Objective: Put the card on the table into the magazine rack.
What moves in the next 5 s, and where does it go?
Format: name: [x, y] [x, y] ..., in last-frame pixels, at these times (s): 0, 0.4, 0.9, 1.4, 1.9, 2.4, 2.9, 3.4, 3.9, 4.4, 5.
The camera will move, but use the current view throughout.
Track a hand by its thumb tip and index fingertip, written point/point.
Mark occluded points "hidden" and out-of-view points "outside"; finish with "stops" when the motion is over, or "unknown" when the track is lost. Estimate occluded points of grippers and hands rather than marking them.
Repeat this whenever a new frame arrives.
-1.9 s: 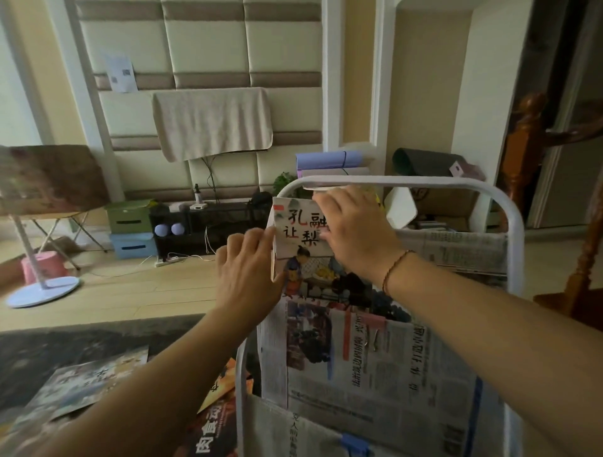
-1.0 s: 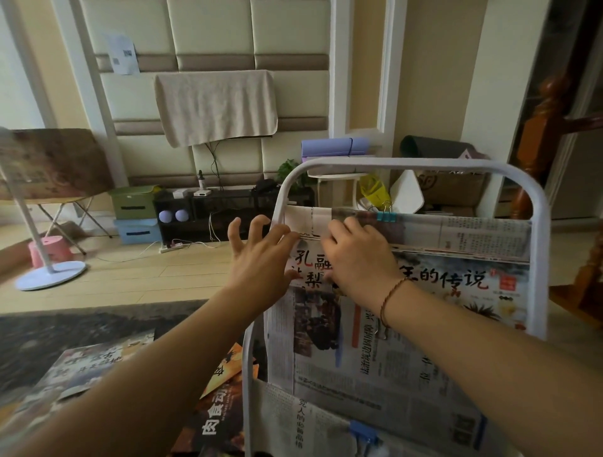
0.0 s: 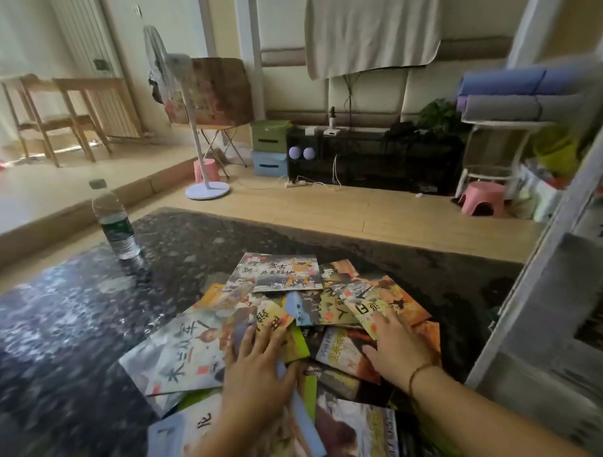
orange picture book 夸父追日: [384, 303] [374, 316] [335, 327] outside outside outside outside outside hidden hidden hidden
dark olive picture book 女娲造人: [320, 306] [320, 306] [320, 306] [320, 306] [320, 306] [320, 306] [320, 306] [320, 306] [320, 306] [320, 306] [334, 306]
left hand: [304, 352]/[283, 315] [310, 376]/[306, 359] [312, 399]/[321, 385] [385, 377]/[367, 343] outside outside outside outside [554, 327]/[542, 285] [283, 348]/[272, 326] [281, 346]/[286, 355]
right hand: [366, 341]/[370, 311] [362, 331]/[342, 304] [273, 357]/[283, 348] [499, 385]/[493, 385] outside unknown

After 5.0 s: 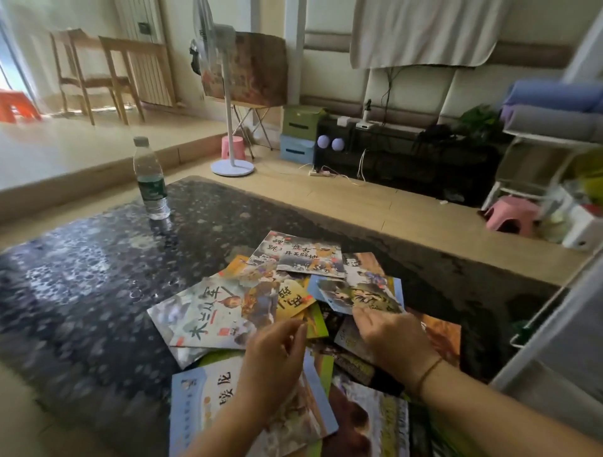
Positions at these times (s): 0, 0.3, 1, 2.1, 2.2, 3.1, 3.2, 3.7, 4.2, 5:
dark olive picture book 女娲造人: [358, 294] [407, 373] outside outside outside outside outside outside stops
gray picture book 盘古开天辟地: [311, 258] [311, 258] [311, 258] [311, 258] [311, 258] [311, 258] [311, 258] [311, 258] [311, 258] [327, 277]
left hand: [306, 322]/[309, 331] [336, 340]/[361, 361] [516, 448]/[526, 442] outside outside outside outside [566, 312]/[556, 263] [284, 324]/[268, 290] [276, 325]/[265, 320]
right hand: [365, 324]/[363, 316] [433, 411]/[409, 391] outside outside outside outside outside outside [326, 306]/[327, 276] [323, 297]/[317, 286]

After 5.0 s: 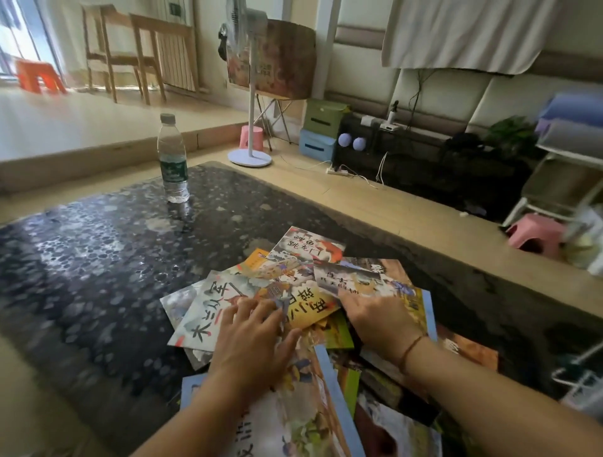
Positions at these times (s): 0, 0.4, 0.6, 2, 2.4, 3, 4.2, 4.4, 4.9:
gray picture book 盘古开天辟地: [353, 283] [418, 405] [433, 445] outside outside outside outside outside outside
left hand: [299, 332]/[285, 324] [412, 408]/[435, 452] outside outside outside outside outside outside [296, 335]/[281, 299]
right hand: [350, 306]/[343, 292] [441, 456]/[423, 421] outside unknown

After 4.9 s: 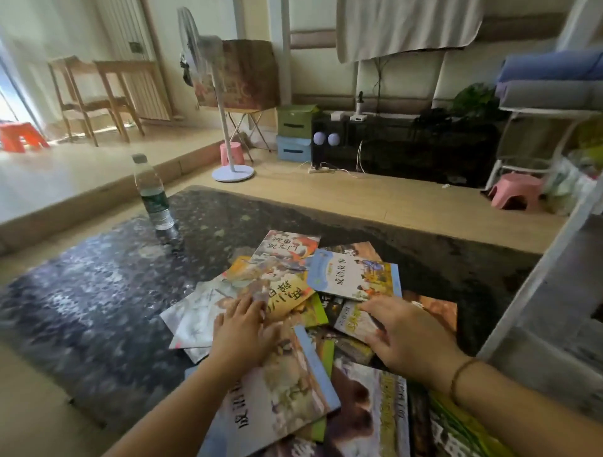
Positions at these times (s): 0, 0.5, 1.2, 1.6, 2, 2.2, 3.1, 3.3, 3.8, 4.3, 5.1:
yellow picture book 两小儿辩日: [281, 292] [278, 294] [368, 317] outside outside outside hidden outside hidden hidden hidden
left hand: [279, 319]/[264, 293] [273, 324]/[262, 300] [279, 325]/[272, 302] [472, 389]/[457, 410] [573, 371]/[589, 387] outside outside outside outside outside [274, 336]/[261, 314]
right hand: [363, 332]/[355, 305] [295, 296]/[314, 293] [425, 297]/[427, 293] [533, 371]/[525, 357] outside outside outside outside outside outside [288, 326]/[287, 296]

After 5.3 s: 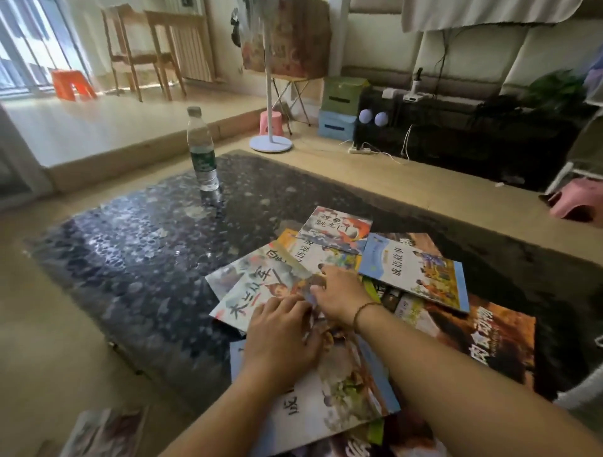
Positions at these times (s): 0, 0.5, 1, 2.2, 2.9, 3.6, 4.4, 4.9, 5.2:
pale picture book 木兰从军: [266, 292] [286, 288] [429, 304] hidden outside outside hidden hidden hidden
blue-edged book 成语接龙: [316, 386] [316, 386] [316, 386] [316, 386] [316, 386] [316, 386] [316, 384] [249, 364] [210, 361]
pale green picture book 白蛇传: [243, 271] [243, 271] [243, 271] [243, 271] [243, 271] [243, 271] [246, 286] [199, 279] [168, 274]
blue-edged book 成语故事: [414, 271] [414, 271] [414, 271] [414, 271] [414, 271] [414, 271] [414, 271] [429, 263] [434, 259]
orange-edged book 成语接龙: [316, 253] [316, 253] [316, 253] [316, 253] [316, 253] [316, 253] [316, 253] [293, 259] [265, 254]
green-edged idiom book: [357, 308] [357, 308] [357, 308] [357, 308] [357, 308] [357, 308] [357, 308] [296, 292] [268, 287]
dark orange animal book 肉食动物: [482, 335] [482, 335] hidden hidden hidden hidden [485, 339] [493, 338] [504, 334]
dark brown animal book: [410, 242] [410, 242] [410, 242] [410, 242] [410, 242] [410, 242] [410, 242] [394, 248] [395, 250]
left hand: [322, 323]/[314, 307] [329, 328]/[321, 307] [368, 295]/[339, 275] outside outside outside [347, 323]/[330, 283] [284, 312]/[282, 281] [251, 305]/[253, 278]
right hand: [311, 283]/[320, 270] [338, 286]/[338, 284] [498, 334]/[505, 325] unknown

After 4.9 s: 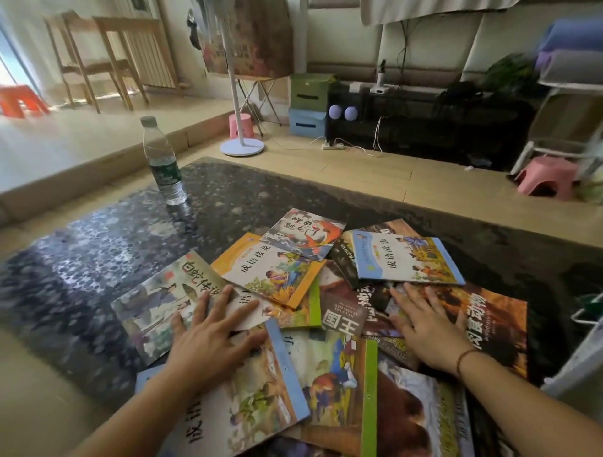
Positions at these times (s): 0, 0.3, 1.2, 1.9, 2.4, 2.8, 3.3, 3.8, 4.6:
red carp picture book 鲤鱼跳龙门: [303, 233] [303, 233] [294, 230] [319, 318] [363, 425] outside outside outside outside
blue-edged book 成语接龙: [226, 396] [184, 397] [158, 391] [158, 391] [158, 391] [158, 391] hidden hidden hidden
pale green picture book 白蛇传: [170, 303] [133, 303] [119, 301] [119, 301] [119, 301] [119, 301] hidden hidden hidden
orange-edged book 成语接龙: [269, 269] [239, 267] [238, 262] [238, 262] [238, 262] [238, 262] [238, 262] hidden hidden
green-edged idiom book: [273, 306] [244, 304] [240, 301] [240, 301] [240, 301] [240, 301] [240, 301] hidden hidden
dark orange animal book 肉食动物: [476, 325] [486, 320] [452, 297] [452, 297] [452, 297] [452, 297] hidden hidden hidden
left hand: [261, 331]/[258, 295] [225, 328]/[226, 296] [204, 312]/[192, 279] [215, 320]/[211, 331] outside/[333, 422] outside outside outside outside
right hand: [391, 309]/[391, 284] [396, 302]/[399, 280] [291, 257]/[292, 238] [381, 362]/[353, 339] outside outside outside unknown

